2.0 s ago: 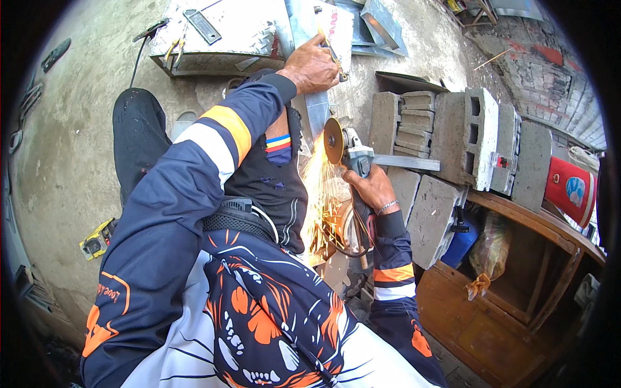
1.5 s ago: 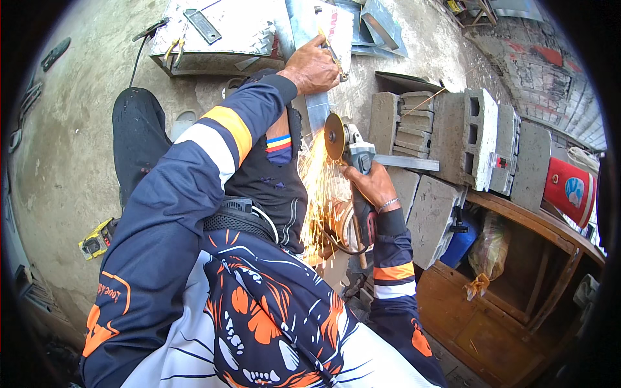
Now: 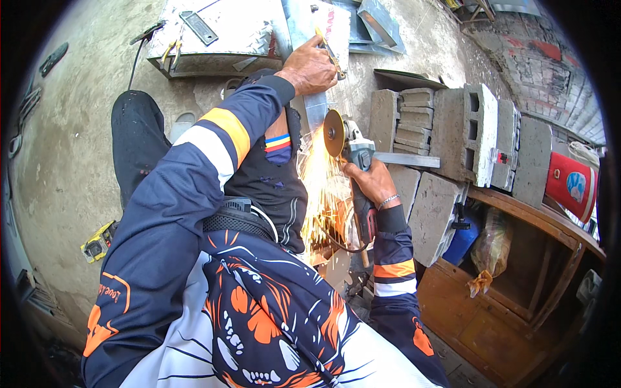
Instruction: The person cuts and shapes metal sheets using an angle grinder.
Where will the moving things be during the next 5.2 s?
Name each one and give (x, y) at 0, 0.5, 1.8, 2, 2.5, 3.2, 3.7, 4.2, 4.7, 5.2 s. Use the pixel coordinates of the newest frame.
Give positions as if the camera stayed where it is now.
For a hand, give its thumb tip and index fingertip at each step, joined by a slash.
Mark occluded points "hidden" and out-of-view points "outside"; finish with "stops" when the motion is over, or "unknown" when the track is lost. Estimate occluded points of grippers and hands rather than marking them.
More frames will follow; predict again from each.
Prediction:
angle grinder: (359, 155) (361, 153) (363, 147) (364, 146) (363, 150) (364, 145) stops
right hand: (346, 168)/(359, 170) (346, 164)/(360, 170) (349, 158)/(363, 164) (350, 157)/(363, 162) (349, 161)/(363, 167) (349, 157)/(365, 164) stops

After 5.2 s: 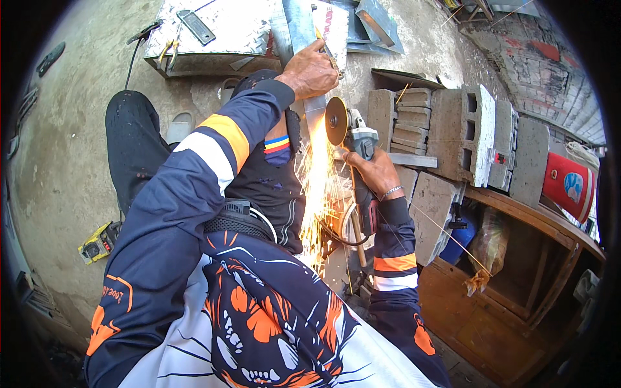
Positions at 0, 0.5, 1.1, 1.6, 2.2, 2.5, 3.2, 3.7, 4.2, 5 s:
angle grinder: (363, 145) (365, 144) (383, 176) (366, 205) (364, 203) (366, 199) (372, 196) (372, 193) (372, 187) (377, 179)
long folded galvanized metal sheet: (308, 66) (310, 67) (316, 72) (311, 67) (312, 63) (316, 61) (319, 63) stops
left hand: (337, 81)/(318, 80) (338, 82)/(318, 81) (342, 61)/(324, 59) (331, 21)/(328, 6) (327, 8)/outside (329, 5)/outside outside (328, 0)/outside outside (332, 3)/outside
right hand: (349, 156)/(362, 161) (350, 156)/(362, 160) (370, 181)/(370, 186) (357, 205)/(353, 208) (354, 203)/(350, 206) (356, 202)/(353, 202) (360, 202)/(362, 199) (360, 201)/(363, 194) (361, 198)/(365, 190) (364, 189)/(371, 183)

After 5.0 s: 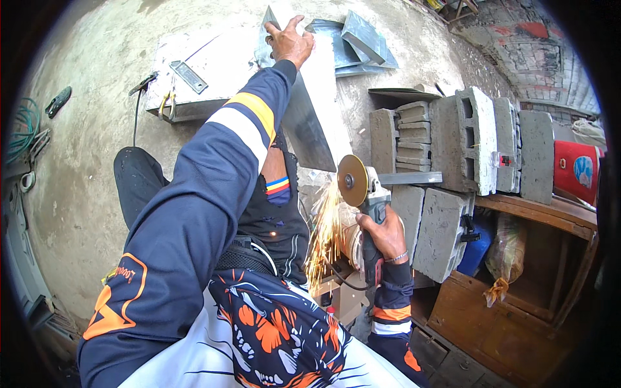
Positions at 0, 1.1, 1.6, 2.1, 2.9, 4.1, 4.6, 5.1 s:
angle grinder: (375, 206) (378, 202) (379, 203) (381, 199) (381, 195) (382, 191) (381, 191) (382, 186)
right hand: (361, 218)/(370, 211) (363, 217)/(376, 210) (363, 218)/(377, 212) (364, 213)/(375, 206) (365, 208)/(375, 202) (366, 205)/(375, 200) (366, 205)/(376, 200) (367, 200)/(374, 194)

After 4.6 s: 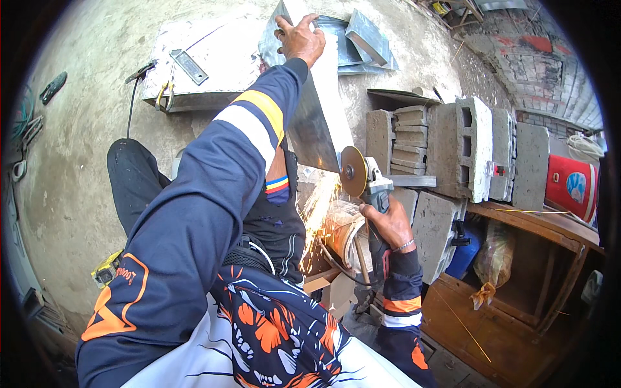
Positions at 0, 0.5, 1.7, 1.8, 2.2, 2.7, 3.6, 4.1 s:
angle grinder: (378, 194) (380, 189) (379, 187) (379, 185) (381, 182) (378, 185) (378, 182) (380, 174)
right hand: (364, 207)/(372, 202) (365, 203)/(371, 197) (364, 201)/(370, 198) (365, 199)/(371, 197) (366, 196)/(374, 193) (364, 199)/(372, 197) (363, 195)/(374, 194) (367, 189)/(376, 189)

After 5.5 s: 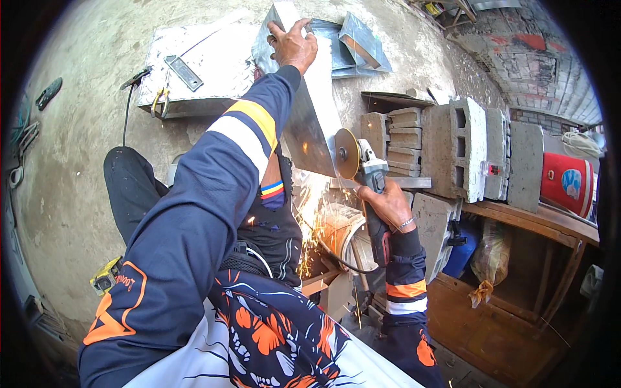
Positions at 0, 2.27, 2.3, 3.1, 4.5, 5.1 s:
angle grinder: (373, 176) (374, 166) stops
right hand: (360, 189)/(371, 188) (363, 178)/(370, 181) stops

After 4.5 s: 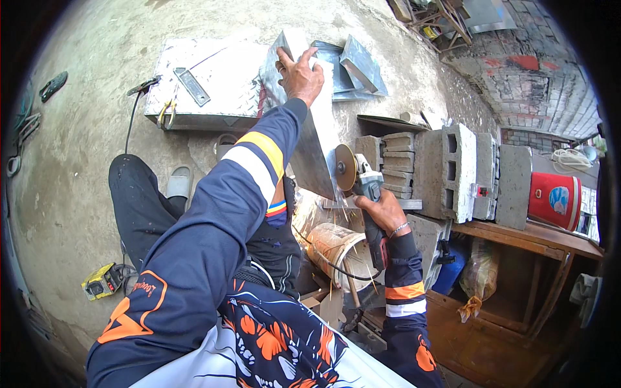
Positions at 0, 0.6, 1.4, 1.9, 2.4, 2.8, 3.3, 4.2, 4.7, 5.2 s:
angle grinder: (369, 186) (367, 186) (362, 195) (360, 196) (360, 194) stops
left hand: (317, 64)/(313, 48) (319, 69)/(316, 52) (319, 74)/(318, 59) (318, 77)/(319, 61) stops
right hand: (358, 198)/(367, 201) (356, 198)/(364, 200) (350, 207)/(359, 207) (349, 207)/(357, 204) (349, 205)/(358, 206) stops

